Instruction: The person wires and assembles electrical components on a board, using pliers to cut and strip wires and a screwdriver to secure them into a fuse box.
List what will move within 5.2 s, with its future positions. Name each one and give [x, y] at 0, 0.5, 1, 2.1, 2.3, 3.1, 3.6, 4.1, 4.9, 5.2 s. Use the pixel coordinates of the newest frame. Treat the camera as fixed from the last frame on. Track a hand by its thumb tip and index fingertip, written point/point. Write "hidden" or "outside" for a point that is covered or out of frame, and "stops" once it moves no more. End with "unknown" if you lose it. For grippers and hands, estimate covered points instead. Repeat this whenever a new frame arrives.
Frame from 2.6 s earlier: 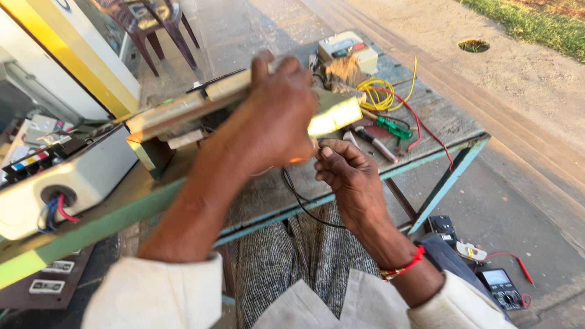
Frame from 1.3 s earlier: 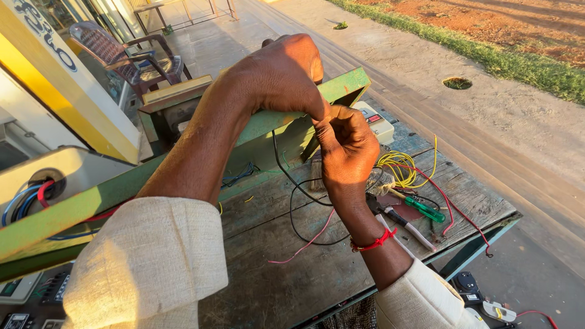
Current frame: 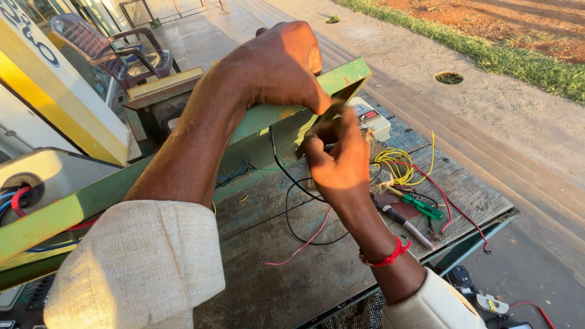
green metal panel board with meters and fuses: [230, 154] [230, 151] [226, 149] [224, 149] [224, 150] [224, 148] [220, 149] [214, 150] stops
left hand: [312, 108]/[287, 87] [309, 101]/[283, 80] [300, 97]/[278, 82] [306, 99]/[283, 77] [306, 95]/[284, 77] [301, 91]/[280, 77] [299, 117]/[283, 86] [289, 111]/[284, 90] [289, 112]/[288, 91] [291, 115]/[291, 92]
right hand: [317, 140]/[324, 112] [308, 144]/[317, 109] [302, 141]/[297, 121] [304, 85]/[304, 102] [296, 97]/[311, 99] [298, 87]/[306, 86] [307, 85]/[302, 93] [297, 100]/[320, 97] [296, 95]/[312, 80] [291, 95]/[309, 90]

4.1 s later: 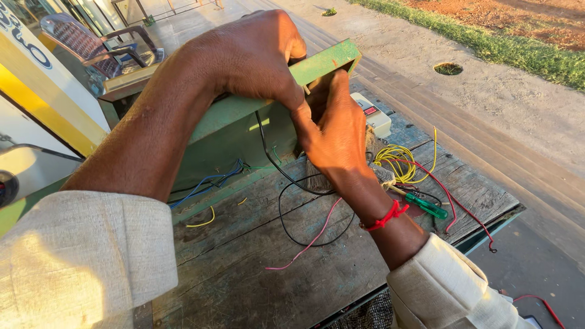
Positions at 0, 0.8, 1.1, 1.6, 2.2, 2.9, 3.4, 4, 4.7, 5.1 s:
green metal panel board with meters and fuses: [210, 151] [210, 154] [210, 154] [211, 154] [212, 159] [212, 163] [212, 164] [207, 161] [214, 166] [214, 165]
pliers with pale pink handles: [403, 220] [403, 220] [403, 220] [403, 220] [403, 220] [403, 220] [382, 219] [401, 220] [374, 180] [375, 183]
left hand: [288, 108]/[283, 86] [289, 109]/[287, 87] [291, 112]/[290, 88] [291, 117]/[291, 89] [290, 120]/[293, 90] [306, 116]/[301, 87] [307, 117]/[305, 82] [296, 110]/[297, 85] [308, 118]/[305, 81] [300, 119]/[297, 92]
right hand: [296, 96]/[320, 92] [296, 90]/[312, 74] [290, 91]/[309, 85] [297, 91]/[308, 80] [299, 91]/[306, 86] [369, 170]/[379, 173] [384, 236]/[397, 214] [387, 241]/[383, 220] [363, 188]/[369, 156] [362, 187]/[381, 146]

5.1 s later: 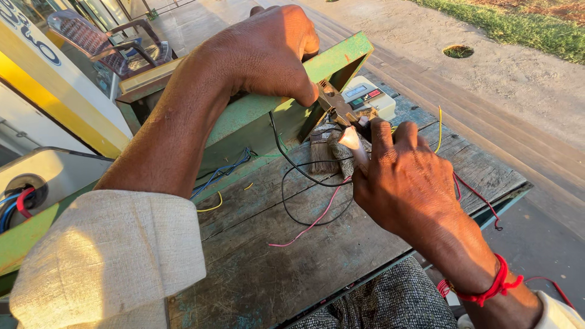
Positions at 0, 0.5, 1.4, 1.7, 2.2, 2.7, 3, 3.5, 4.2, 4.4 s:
green metal panel board with meters and fuses: [219, 144] [220, 147] [217, 149] [218, 151] stops
pliers with pale pink handles: [351, 135] [350, 150] [346, 149] [341, 154] [340, 158] [334, 158] [329, 164] hidden [333, 171] [340, 169]
left hand: [298, 99]/[295, 74] [307, 103]/[303, 74] [303, 108]/[301, 77] [307, 107]/[304, 75] [298, 109]/[298, 79] [301, 110]/[301, 78] [300, 112]/[300, 81] [305, 117]/[304, 80] [306, 118]/[303, 87] [303, 115]/[301, 86]
right hand: [359, 164]/[378, 125] [352, 181]/[336, 172] [368, 186]/[322, 162] [351, 186]/[331, 173] [343, 187]/[344, 175] [366, 192]/[328, 160] [361, 174]/[328, 158] [368, 159]/[329, 171] [360, 174]/[344, 173] [357, 178]/[351, 176]

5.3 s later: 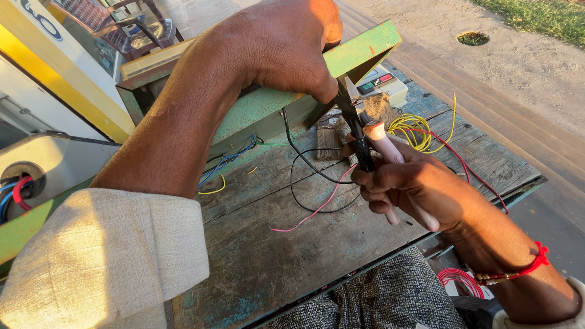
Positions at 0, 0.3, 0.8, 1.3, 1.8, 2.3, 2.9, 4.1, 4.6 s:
black wire: [303, 157] [303, 157] [303, 157] [325, 178] [320, 185] [320, 193] [308, 193] [339, 199] [320, 165]
pliers with pale pink handles: [371, 146] [372, 146] [394, 173] [380, 190] stops
left hand: [315, 97]/[318, 60] [317, 98]/[315, 60] [321, 94]/[326, 58] [314, 96]/[319, 58] [315, 94]/[320, 56] [321, 97]/[320, 55] [332, 112]/[323, 69] [325, 103]/[319, 58] [330, 104]/[323, 69]
right hand: [372, 185]/[352, 156] [383, 192]/[344, 152] [386, 195]/[391, 176] [388, 170]/[386, 170] [375, 152]/[359, 149] [362, 159]/[346, 177] [330, 192]/[326, 183] [323, 182]/[315, 180] [322, 190]/[322, 190]

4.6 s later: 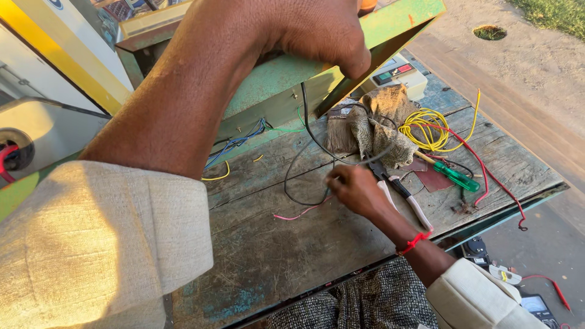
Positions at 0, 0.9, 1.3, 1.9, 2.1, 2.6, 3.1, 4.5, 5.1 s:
green metal panel board with meters and fuses: [230, 117] [229, 120] [230, 123] [231, 125] [230, 126] [232, 126] [233, 127] [223, 144] [205, 170]
black wire: [336, 159] [336, 150] [332, 154] [332, 155] [332, 156] [332, 158] [342, 155] [337, 163] [350, 171]
left hand: [353, 91]/[346, 49] [347, 90]/[337, 29] [341, 87]/[338, 39] [341, 83]/[345, 42] [342, 84]/[344, 39] [339, 83]/[344, 46] [341, 86]/[346, 48] [353, 96]/[349, 57] [358, 110]/[356, 84]
right hand: [329, 182]/[329, 181] [319, 142]/[322, 150] [313, 138]/[314, 146] [310, 138]/[309, 145] [314, 135]/[311, 141] [310, 130]/[304, 122] [311, 128]/[307, 133] [314, 140]/[303, 142] [328, 138]/[320, 139]

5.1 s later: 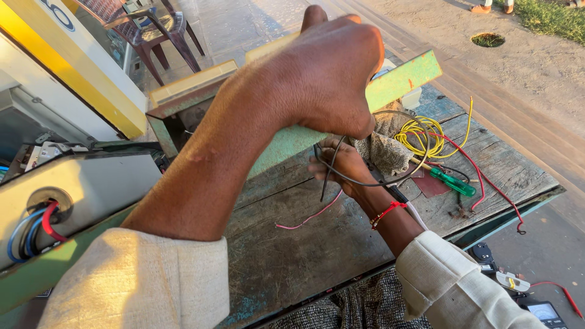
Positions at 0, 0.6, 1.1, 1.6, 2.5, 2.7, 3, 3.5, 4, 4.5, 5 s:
green metal panel board with meters and fuses: [206, 178] [205, 189] [203, 190] [198, 187] [199, 192] [202, 212] [209, 240] [227, 251] [253, 241] [266, 240] [262, 241]
black wire: [346, 178] [350, 177] [344, 177] [341, 183] [341, 191] [347, 200] [399, 217] [440, 208] [449, 245] [306, 146] [307, 135]
left hand: [346, 121]/[343, 97] [347, 136]/[345, 108] [348, 135]/[348, 108] [349, 134]/[343, 105] [350, 135]/[347, 110] [361, 147]/[371, 122] [384, 190]/[387, 159] [385, 215]/[401, 195] [402, 255]/[415, 226] [418, 287]/[410, 264] [422, 289]/[409, 268]
right hand: [325, 148]/[318, 149] [326, 133]/[321, 140] [323, 137]/[316, 140] [318, 153]/[313, 155] [319, 158]/[317, 159] [323, 154]/[320, 152] [330, 169]/[327, 161] [366, 185]/[365, 164] [382, 208]/[375, 187] [366, 163]/[363, 156] [297, 100]/[304, 113]

